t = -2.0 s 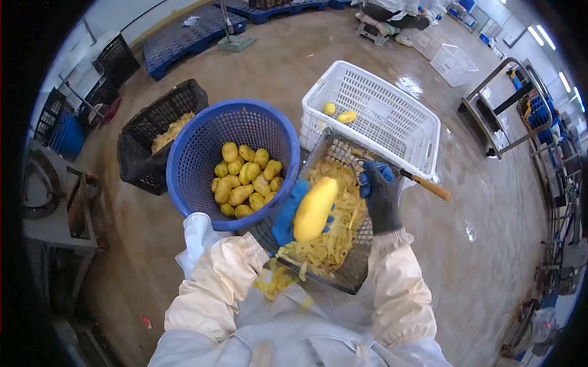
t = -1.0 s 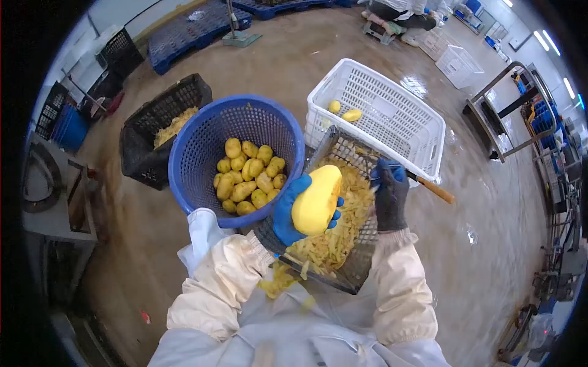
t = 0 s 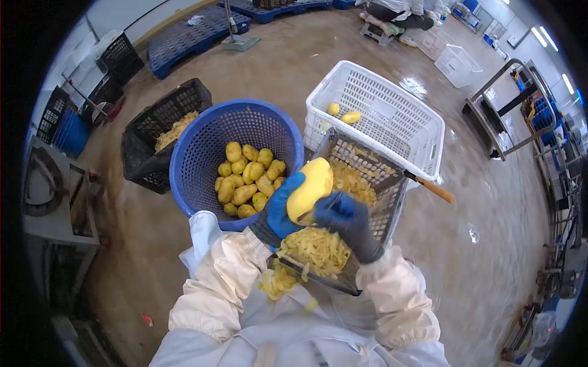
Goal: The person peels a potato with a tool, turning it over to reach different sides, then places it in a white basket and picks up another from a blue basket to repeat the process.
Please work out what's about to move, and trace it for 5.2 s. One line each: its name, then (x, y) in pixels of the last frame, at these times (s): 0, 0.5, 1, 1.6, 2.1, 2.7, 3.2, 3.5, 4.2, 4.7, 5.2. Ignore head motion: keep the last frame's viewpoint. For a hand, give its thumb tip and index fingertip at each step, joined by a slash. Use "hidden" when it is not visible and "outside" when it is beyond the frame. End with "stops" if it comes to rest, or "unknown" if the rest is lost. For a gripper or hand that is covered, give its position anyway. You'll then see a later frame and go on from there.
large broad yellow potato: (310, 190) (308, 188) (315, 205) (330, 220) (329, 213) (330, 216) (326, 207) (324, 207) (312, 195) (307, 198) (311, 194)
metal vegetable peeler: (313, 214) (311, 211) (359, 175) (382, 166) (368, 172) (382, 169) (373, 172) (355, 184) (303, 223) (318, 211) (315, 205)
left hand: (293, 177)/(316, 176) (296, 176)/(323, 178) (306, 189)/(328, 188) (327, 216)/(340, 192) (325, 204)/(336, 187) (328, 219)/(335, 188) (325, 212)/(329, 181) (321, 207)/(329, 181) (308, 182)/(324, 184) (296, 173)/(321, 177) (307, 175)/(327, 177)
right hand: (323, 209)/(324, 207) (320, 208)/(322, 203) (365, 172)/(361, 172) (389, 171)/(384, 168) (372, 170)/(368, 173) (390, 168)/(384, 170) (380, 169)/(374, 172) (366, 177)/(361, 180) (313, 216)/(315, 212) (333, 205)/(332, 205) (326, 196)/(326, 198)

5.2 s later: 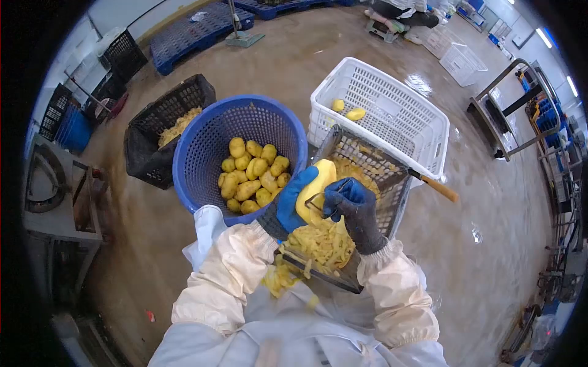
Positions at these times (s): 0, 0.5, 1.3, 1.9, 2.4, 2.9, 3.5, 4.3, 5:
large broad yellow potato: (314, 191) (317, 183) (310, 189) (316, 199) (316, 199) (314, 193) (315, 196) (322, 211) (318, 199)
metal vegetable peeler: (318, 202) (330, 186) (326, 189) (344, 176) (341, 182) (364, 173) (374, 169) (390, 165) (380, 165)
left hand: (310, 171)/(331, 174) (310, 161)/(332, 168) (305, 171)/(329, 173) (311, 179)/(336, 180) (306, 177)/(330, 179) (302, 171)/(327, 172) (309, 178)/(332, 176) (312, 191)/(333, 182) (312, 185)/(327, 182)
right hand: (329, 194)/(330, 195) (361, 173)/(355, 174) (354, 174)/(352, 177) (366, 173)/(366, 170) (347, 182)/(348, 183) (357, 178)/(358, 175) (362, 170)/(362, 171) (386, 164)/(384, 166) (373, 166)/(371, 167)

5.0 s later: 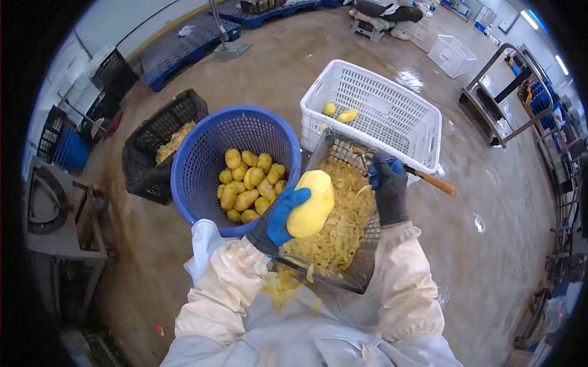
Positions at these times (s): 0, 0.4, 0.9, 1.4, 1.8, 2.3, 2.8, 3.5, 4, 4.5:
large broad yellow potato: (311, 204) (311, 204) (303, 191) (300, 189) (310, 202) (311, 209) (303, 198) (325, 150) (379, 133) (379, 133)
metal vegetable peeler: (371, 165) (332, 191) (346, 186) (317, 193) (367, 165) (374, 163) (342, 183) (381, 172) (371, 172) (345, 180)
left hand: (304, 191)/(320, 186) (313, 197)/(327, 186) (292, 177)/(316, 180) (286, 173)/(303, 171) (302, 187)/(322, 188) (305, 195)/(324, 189) (294, 180)/(320, 185) (321, 137)/(329, 138) (288, 105)/(294, 107) (253, 204)/(250, 196)
right hand: (364, 166)/(362, 167) (356, 173)/(355, 173) (353, 180)/(352, 179) (324, 194)/(325, 191) (365, 168)/(364, 167) (372, 163)/(370, 168) (353, 182)/(350, 185) (394, 167)/(389, 171) (384, 167)/(381, 169) (354, 171)/(353, 175)

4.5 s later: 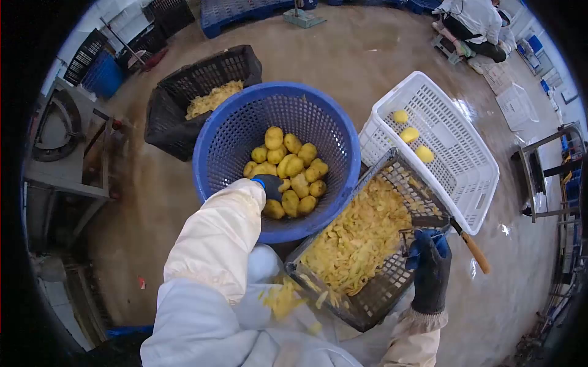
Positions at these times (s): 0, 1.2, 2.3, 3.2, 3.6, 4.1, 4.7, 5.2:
long yellow potato: hidden (390, 272) (367, 248) (361, 218) (362, 219) (370, 244) (368, 249) (361, 245)
metal vegetable peeler: (411, 239) (390, 291) (432, 238) (403, 245) (428, 242) (400, 260) (390, 259) (382, 255)
left hand: (282, 200)/(282, 189) (388, 277)/(402, 266) (360, 231)/(371, 230) (355, 206)/(369, 207) (356, 204)/(374, 208) (365, 231)/(384, 239) (367, 228)/(382, 233) (364, 224)/(377, 231)
right hand: (425, 235)/(421, 237) (406, 291)/(403, 281) (437, 236)/(440, 233) (411, 242)/(411, 241) (425, 240)/(422, 239) (414, 265)/(412, 259) (401, 261)/(397, 257) (394, 259)/(394, 252)

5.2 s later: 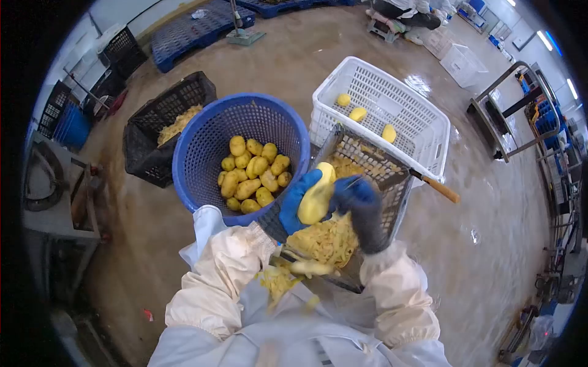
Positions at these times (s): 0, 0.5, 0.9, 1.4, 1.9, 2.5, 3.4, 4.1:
long yellow potato: (317, 194) (323, 201) (322, 196) (330, 212) (336, 205) (340, 203) (321, 198) (315, 179)
metal vegetable peeler: (332, 191) (356, 180) (332, 197) (379, 170) (360, 184) (388, 169) (333, 197) (316, 205)
left hand: (312, 173)/(328, 180) (323, 184)/(342, 190) (323, 175)/(344, 180) (328, 192)/(347, 198) (345, 216)/(348, 180) (338, 217)/(349, 172) (320, 172)/(336, 175) (306, 162)/(323, 164)
right hand: (342, 191)/(342, 187) (370, 178)/(368, 180) (349, 193)/(350, 190) (379, 170)/(375, 170) (381, 176)/(375, 175) (383, 168)/(380, 173) (356, 181)/(353, 185) (329, 201)/(330, 193)

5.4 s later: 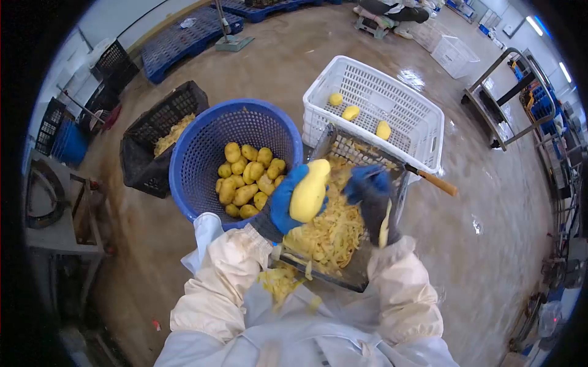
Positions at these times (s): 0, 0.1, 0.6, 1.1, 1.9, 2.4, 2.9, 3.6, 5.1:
long yellow potato: (310, 191) (309, 191) (315, 194) (320, 207) (321, 204) (314, 195) (311, 192) (313, 189) (349, 127)
metal vegetable peeler: (349, 180) (319, 195) (369, 165) (382, 157) (364, 165) (359, 171) (352, 176) (352, 183) (387, 165)
left hand: (303, 169)/(325, 175) (299, 166)/(321, 169) (305, 172)/(328, 178) (319, 192)/(334, 181) (317, 182)/(337, 188) (307, 174)/(332, 181) (300, 169)/(323, 173) (302, 170)/(326, 171) (340, 115)/(344, 116)
right hand: (357, 175)/(356, 176) (342, 186)/(342, 185) (366, 167)/(365, 167) (383, 165)/(377, 165) (366, 166)/(362, 169) (368, 168)/(363, 171) (355, 174)/(355, 175) (353, 179)/(353, 179) (404, 164)/(395, 165)

